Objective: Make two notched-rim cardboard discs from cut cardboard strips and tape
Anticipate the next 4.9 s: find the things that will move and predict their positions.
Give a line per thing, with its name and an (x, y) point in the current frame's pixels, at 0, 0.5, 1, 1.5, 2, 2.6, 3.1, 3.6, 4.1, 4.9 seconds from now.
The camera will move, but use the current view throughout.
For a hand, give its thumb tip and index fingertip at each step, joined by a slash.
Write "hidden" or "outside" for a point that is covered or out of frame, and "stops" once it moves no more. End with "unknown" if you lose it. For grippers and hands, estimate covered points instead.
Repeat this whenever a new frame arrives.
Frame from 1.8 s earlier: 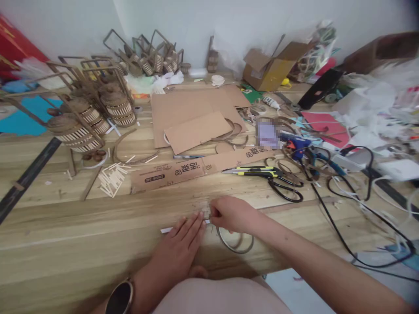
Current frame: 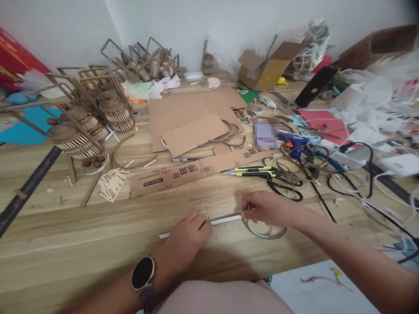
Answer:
thin roll of double-sided tape: (264, 222) (268, 228) (267, 228) (267, 229) (268, 229) (275, 228) stops
left hand: (204, 229)/(209, 234) (206, 231)/(212, 228) (205, 229)/(214, 227) (223, 229)/(223, 232) (232, 236)/(234, 230) (231, 236)/(234, 231) (230, 236)/(233, 230) (175, 249)/(191, 236) (165, 237)/(174, 237) (173, 227)/(169, 227)
right hand: (244, 214)/(245, 219) (243, 214)/(246, 217) (244, 213)/(246, 217) (244, 212)/(246, 217) (245, 212)/(254, 222) (250, 212)/(254, 214) (255, 211)/(257, 214) (256, 211)/(257, 213) (251, 199)/(258, 206) (215, 146)/(217, 141)

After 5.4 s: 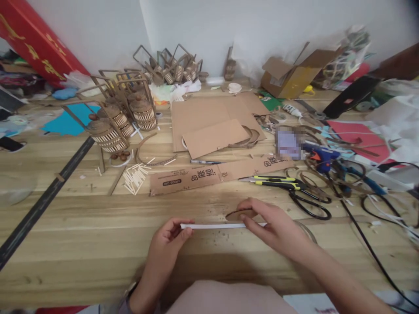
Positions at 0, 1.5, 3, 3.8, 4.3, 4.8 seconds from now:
corrugated cardboard strip with white tape: (219, 226) (241, 223) (248, 224) (236, 228) (196, 237) (198, 227)
thin roll of double-sided tape: (301, 237) (301, 237) hidden (281, 244) (274, 236) (273, 244)
round cardboard disc: (240, 215) (246, 225) hidden hidden (219, 204) (219, 204)
left hand: (194, 226)/(191, 223) (243, 229)/(246, 226) (246, 231)/(248, 229) (230, 213)/(234, 204) (240, 226)/(242, 237) (251, 235)/(252, 243)
right hand: (244, 216)/(236, 214) (231, 225)/(238, 233) (256, 224)/(253, 225) (258, 226)/(255, 229) (259, 228)/(261, 222) (264, 238)/(260, 242)

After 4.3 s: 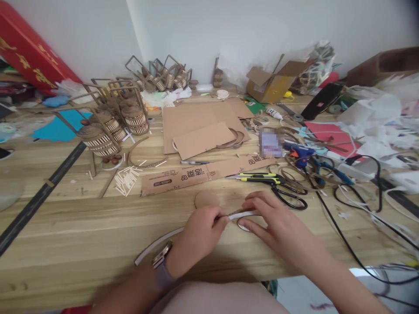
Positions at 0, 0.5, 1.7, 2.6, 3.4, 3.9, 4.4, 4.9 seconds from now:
corrugated cardboard strip with white tape: (183, 230) (185, 220) (184, 217) (176, 221) (175, 219) (183, 217) (181, 216) (180, 215)
thin roll of double-sided tape: (251, 222) (249, 227) (259, 218) (236, 223) (236, 221) (236, 217) stops
large black scissors: (283, 194) (283, 194) (283, 194) (286, 192) (305, 245) (273, 249) (270, 248) (265, 246)
left hand: (225, 218)/(226, 228) (232, 223)/(233, 231) (231, 214)/(230, 217) (221, 213)/(223, 219) (223, 210)/(224, 216) (225, 209)/(226, 213) (225, 211)/(226, 212) (222, 211)/(225, 207)
right hand: (240, 218)/(242, 212) (243, 224)/(240, 229) (252, 230)/(247, 241) (295, 193)/(289, 191) (300, 258)/(274, 227) (274, 250)/(249, 250) (269, 250)/(247, 250) (261, 245)/(242, 249)

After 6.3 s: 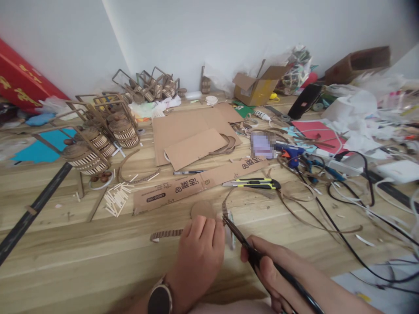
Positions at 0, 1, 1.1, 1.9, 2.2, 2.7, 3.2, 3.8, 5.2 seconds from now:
corrugated cardboard strip with white tape: (177, 233) (171, 236) (166, 237) (154, 230) (150, 220) (173, 208) (168, 238) (168, 228) (181, 219)
thin roll of double-sided tape: (230, 231) (226, 234) (220, 241) (211, 232) (220, 232) (230, 213) (236, 215) (246, 217) (246, 217)
round cardboard disc: (203, 211) (203, 211) (203, 211) (203, 211) (203, 211) (203, 211) (209, 219) (200, 218) (199, 219)
large black scissors: (262, 260) (260, 256) (261, 258) (278, 227) stops
left hand: (216, 229)/(221, 226) (212, 232)/(217, 224) (210, 230)/(212, 227) (189, 218)/(193, 225) (181, 205)/(184, 211) (170, 212)/(174, 209) (158, 246)/(168, 247) (166, 233)/(171, 234) (186, 217)/(192, 214)
right hand: (254, 256)/(243, 268) (238, 257)/(244, 269) (242, 267)/(246, 270) (203, 245)/(206, 252) (216, 245)/(220, 257) (220, 222)/(224, 218) (213, 218)/(215, 220) (206, 219)/(205, 221) (207, 221)/(206, 224)

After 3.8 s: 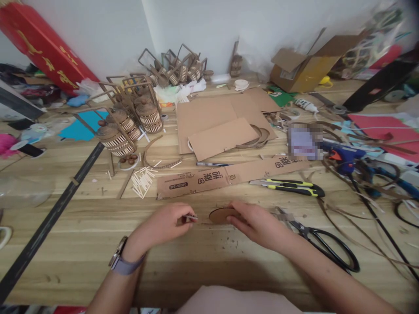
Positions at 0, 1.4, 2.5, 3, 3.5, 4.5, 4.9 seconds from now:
corrugated cardboard strip with white tape: (190, 218) (205, 213) (187, 223) (188, 222) (186, 221) (155, 217) (170, 213)
thin roll of double-sided tape: (280, 222) (280, 222) (278, 234) (275, 235) (271, 240) (275, 214) (275, 214)
round cardboard disc: (225, 215) (223, 216) (236, 221) (239, 222) (234, 218) (227, 170) (211, 165)
curved brown cardboard strip offcut: hidden hidden hidden hidden hidden (241, 173) (231, 176)
left hand: (188, 223)/(193, 225) (211, 212)/(217, 209) (222, 222)/(231, 213) (224, 222)/(235, 215) (218, 220)/(231, 218) (185, 184)/(189, 171) (205, 200)/(211, 190)
right hand: (231, 217)/(229, 218) (231, 218)/(230, 222) (284, 229)/(275, 213) (260, 222)/(252, 218) (241, 223)/(233, 209) (243, 184)/(241, 176) (256, 219)/(254, 216)

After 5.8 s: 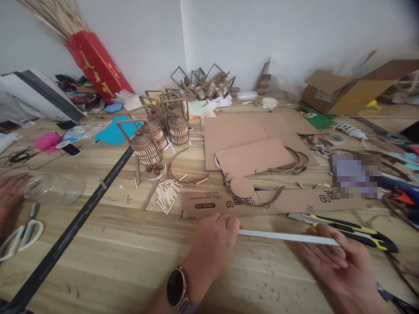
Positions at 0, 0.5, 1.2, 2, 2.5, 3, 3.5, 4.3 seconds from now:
corrugated cardboard strip with white tape: (259, 234) (255, 229) (283, 236) (315, 244) (339, 257) (341, 277) (349, 292) (342, 285)
thin roll of double-sided tape: (341, 273) (341, 273) (360, 263) (324, 201) stops
left hand: (227, 226)/(232, 231) (245, 229)/(242, 246) unknown
right hand: (326, 229)/(336, 257) (412, 213)/(365, 231) (391, 303)/(376, 299) (270, 257)/(258, 248) (286, 254)/(278, 254) (276, 263)/(270, 265) (278, 260)/(275, 268) (278, 262)/(276, 267)

